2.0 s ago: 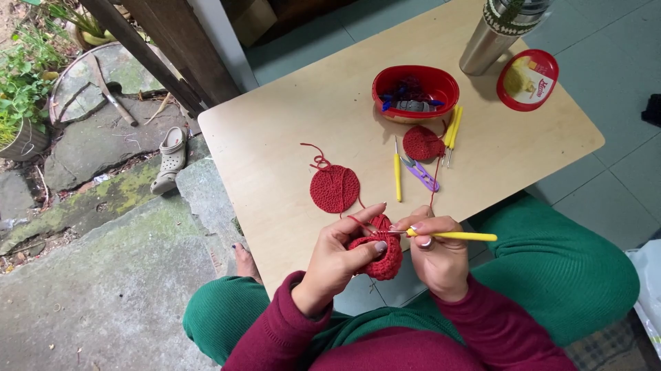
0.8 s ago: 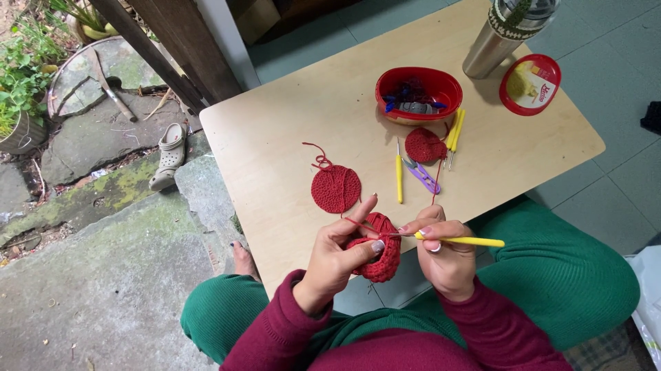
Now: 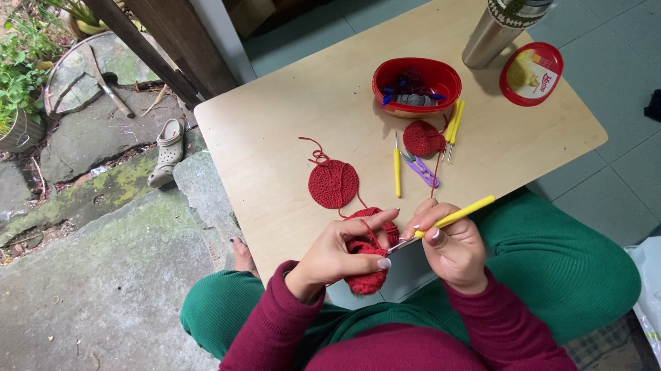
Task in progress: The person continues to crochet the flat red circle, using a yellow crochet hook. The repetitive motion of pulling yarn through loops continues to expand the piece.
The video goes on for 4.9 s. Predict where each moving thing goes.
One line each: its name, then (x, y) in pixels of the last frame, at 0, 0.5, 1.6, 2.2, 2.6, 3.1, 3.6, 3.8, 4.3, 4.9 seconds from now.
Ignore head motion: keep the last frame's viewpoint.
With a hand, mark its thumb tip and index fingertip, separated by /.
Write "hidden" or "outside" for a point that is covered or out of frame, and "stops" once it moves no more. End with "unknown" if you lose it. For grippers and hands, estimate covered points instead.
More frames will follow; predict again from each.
yellow crochet hook: (444, 222) (430, 268) (452, 248) (447, 233) (440, 224) (445, 210) (444, 231) (444, 236) (442, 218) (427, 256)
red crochet piece with green trim: (365, 269) (374, 252) (359, 272) (362, 266) (372, 256) (390, 241) (387, 239) (397, 237) (380, 249) (378, 240)
left hand: (386, 265)/(395, 215) (387, 238)/(383, 202) (368, 258)/(397, 220) (373, 256)/(396, 215) (383, 244)/(387, 205) (385, 229)/(384, 205) (384, 232)/(380, 227) (395, 236)/(392, 219) (380, 238)/(377, 195) (387, 233)/(379, 224)
right hand: (431, 230)/(420, 233) (398, 245)/(395, 247) (423, 247)/(419, 256) (423, 234)/(417, 239) (423, 229)/(418, 228) (427, 209)/(421, 210) (414, 220)/(407, 225) (421, 224)/(412, 226) (428, 224)/(419, 226) (395, 237)/(389, 240)

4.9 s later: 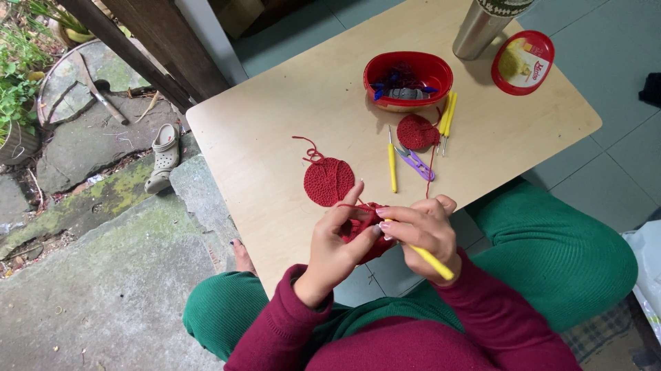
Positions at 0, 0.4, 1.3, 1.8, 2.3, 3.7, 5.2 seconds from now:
yellow crochet hook: (418, 248) (439, 231) (421, 269) (441, 229) (432, 212) (436, 208) (433, 247)
red crochet piece with green trim: (370, 235) (367, 242) (378, 242) (364, 244) (363, 254) (382, 255) (378, 245)
left hand: (378, 228)/(371, 219) (372, 235)/(369, 192) (387, 235)/(387, 207) (374, 236)/(367, 198) (369, 246)/(383, 208) (382, 246)/(390, 214) (379, 236)/(370, 201)
right hand: (386, 231)/(380, 234) (411, 222)/(403, 234) (401, 251)/(388, 254) (414, 225)/(409, 234) (419, 219)/(411, 223) (426, 217)/(417, 223) (406, 243)/(396, 242)

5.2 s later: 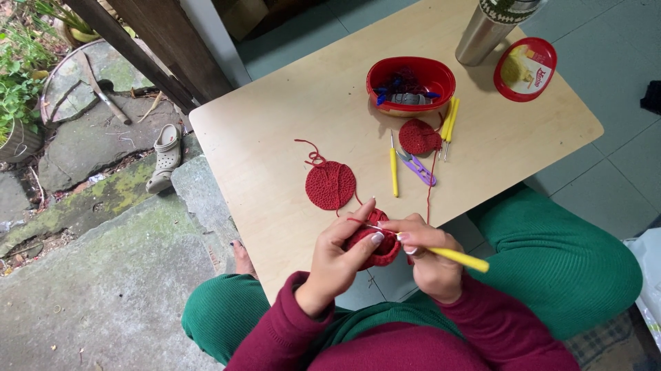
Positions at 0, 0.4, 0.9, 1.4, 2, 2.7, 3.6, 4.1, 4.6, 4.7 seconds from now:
yellow crochet hook: (434, 249) (431, 229) (437, 231) (439, 224) (425, 233) (429, 214) (437, 269) (434, 216) (427, 238) (427, 245)
red crochet piece with green trim: (378, 246) (374, 246) (364, 250) (364, 250) (380, 255) (383, 257) (383, 265) (375, 252) stops
left hand: (379, 238)/(371, 202) (375, 234)/(366, 199) (369, 240)/(362, 204) (371, 241)/(365, 205) (383, 247)/(374, 202) (381, 246)/(383, 213) (383, 261)/(390, 207) (379, 248)/(379, 207) (384, 248)/(379, 206) (381, 238)/(369, 200)
right hand: (406, 245)/(396, 244) (411, 230)/(408, 232) (412, 229)/(408, 237) (420, 227)/(414, 232) (399, 235)/(391, 233) (424, 219)/(413, 221) (400, 262)/(393, 262) (428, 219)/(415, 222) (404, 237)/(394, 238) (402, 239)/(392, 242)

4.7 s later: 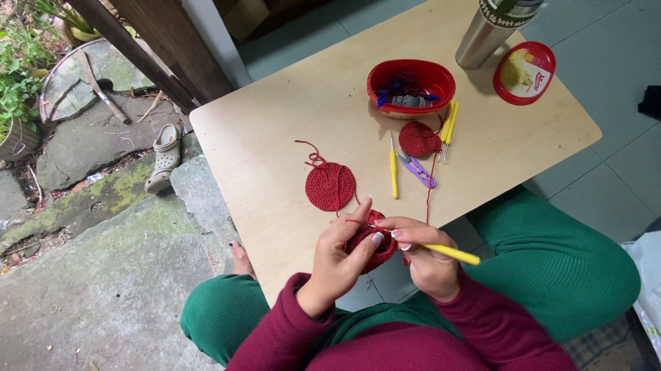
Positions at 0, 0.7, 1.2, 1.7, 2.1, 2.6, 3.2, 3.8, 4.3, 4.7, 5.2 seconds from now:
yellow crochet hook: (428, 245) (433, 229) (441, 234) (441, 227) (438, 230) (427, 226) (412, 265) (436, 239) (440, 234) (440, 236) (422, 218)
red crochet piece with green trim: (374, 250) (373, 249) (371, 257) (372, 256) (374, 255) (383, 256) (380, 255) (379, 257) (372, 263) (364, 266) (365, 270)
left hand: (381, 238)/(370, 200) (374, 236)/(360, 196) (372, 247)/(365, 206) (376, 250)/(367, 207) (377, 249)/(368, 206) (386, 251)/(377, 210) (384, 241)/(370, 201) (378, 245)/(361, 200) (373, 250)/(364, 205) (377, 263)/(371, 211) (378, 264)/(384, 216)
right hand: (402, 239)/(392, 242) (418, 230)/(410, 231) (416, 232)/(413, 240) (426, 230)/(419, 232) (423, 232)/(414, 234) (415, 229)/(410, 228) (389, 249)/(385, 253) (419, 240)/(414, 236) (417, 235)/(412, 237) (416, 239)/(411, 243) (412, 222)/(403, 226)

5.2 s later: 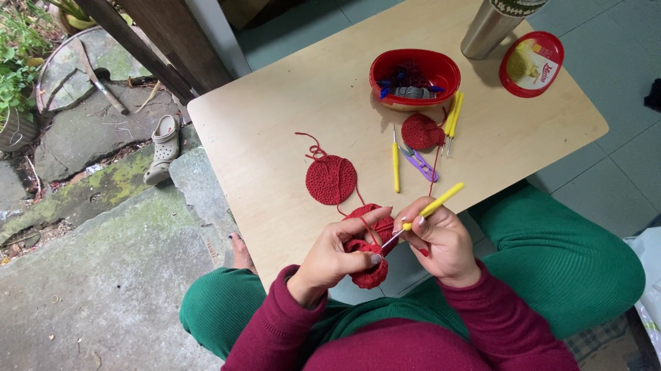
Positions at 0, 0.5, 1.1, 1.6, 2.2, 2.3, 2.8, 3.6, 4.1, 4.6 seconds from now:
yellow crochet hook: (424, 213) (442, 228) (432, 218) (409, 270) (436, 243) (438, 243) (443, 245) (420, 230) (435, 238) (434, 214)
red crochet piece with green trim: (366, 265) (366, 260) (369, 258) (370, 251) (361, 251) (359, 252) (358, 265) (370, 245) (387, 235) (375, 245)
left hand: (379, 259)/(386, 211) (378, 255)/(380, 204) (379, 253)/(383, 207) (381, 240)/(370, 196) (372, 245)/(356, 188) (370, 247)/(356, 188) (367, 256)/(379, 201) (377, 233)/(368, 196) (385, 235)/(369, 190) (370, 234)/(355, 185)
right hand: (414, 217)/(405, 221) (420, 231)/(413, 231) (420, 222)/(411, 225) (400, 252)/(380, 258) (410, 236)/(404, 245) (413, 235)/(406, 248) (415, 242)/(411, 256) (395, 225)/(384, 228) (411, 224)/(403, 228) (419, 221)/(413, 223)

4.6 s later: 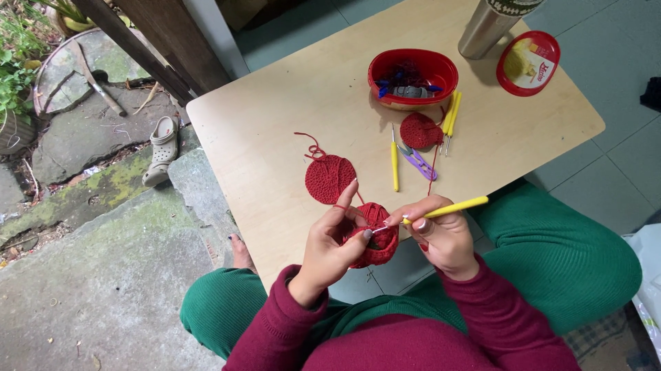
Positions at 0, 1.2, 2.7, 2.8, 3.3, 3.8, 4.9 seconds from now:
yellow crochet hook: (432, 214) (441, 238) (394, 186) (387, 184) (365, 181) (366, 182) (371, 187)
red crochet piece with green trim: (373, 245) (367, 246) (365, 226) (360, 221) (350, 220) (344, 233) (348, 230)
left hand: (368, 235)/(353, 185) (366, 232)/(342, 171) (348, 245)/(353, 222) (346, 237)/(347, 227) (337, 230)/(339, 222) (334, 223)/(322, 215) (336, 223)/(340, 197)
right hand: (417, 221)/(411, 224) (409, 227)/(398, 236) (374, 185)/(367, 182) (364, 188)/(358, 184) (337, 188)/(333, 183) (343, 197)/(339, 196) (349, 196)/(342, 195)

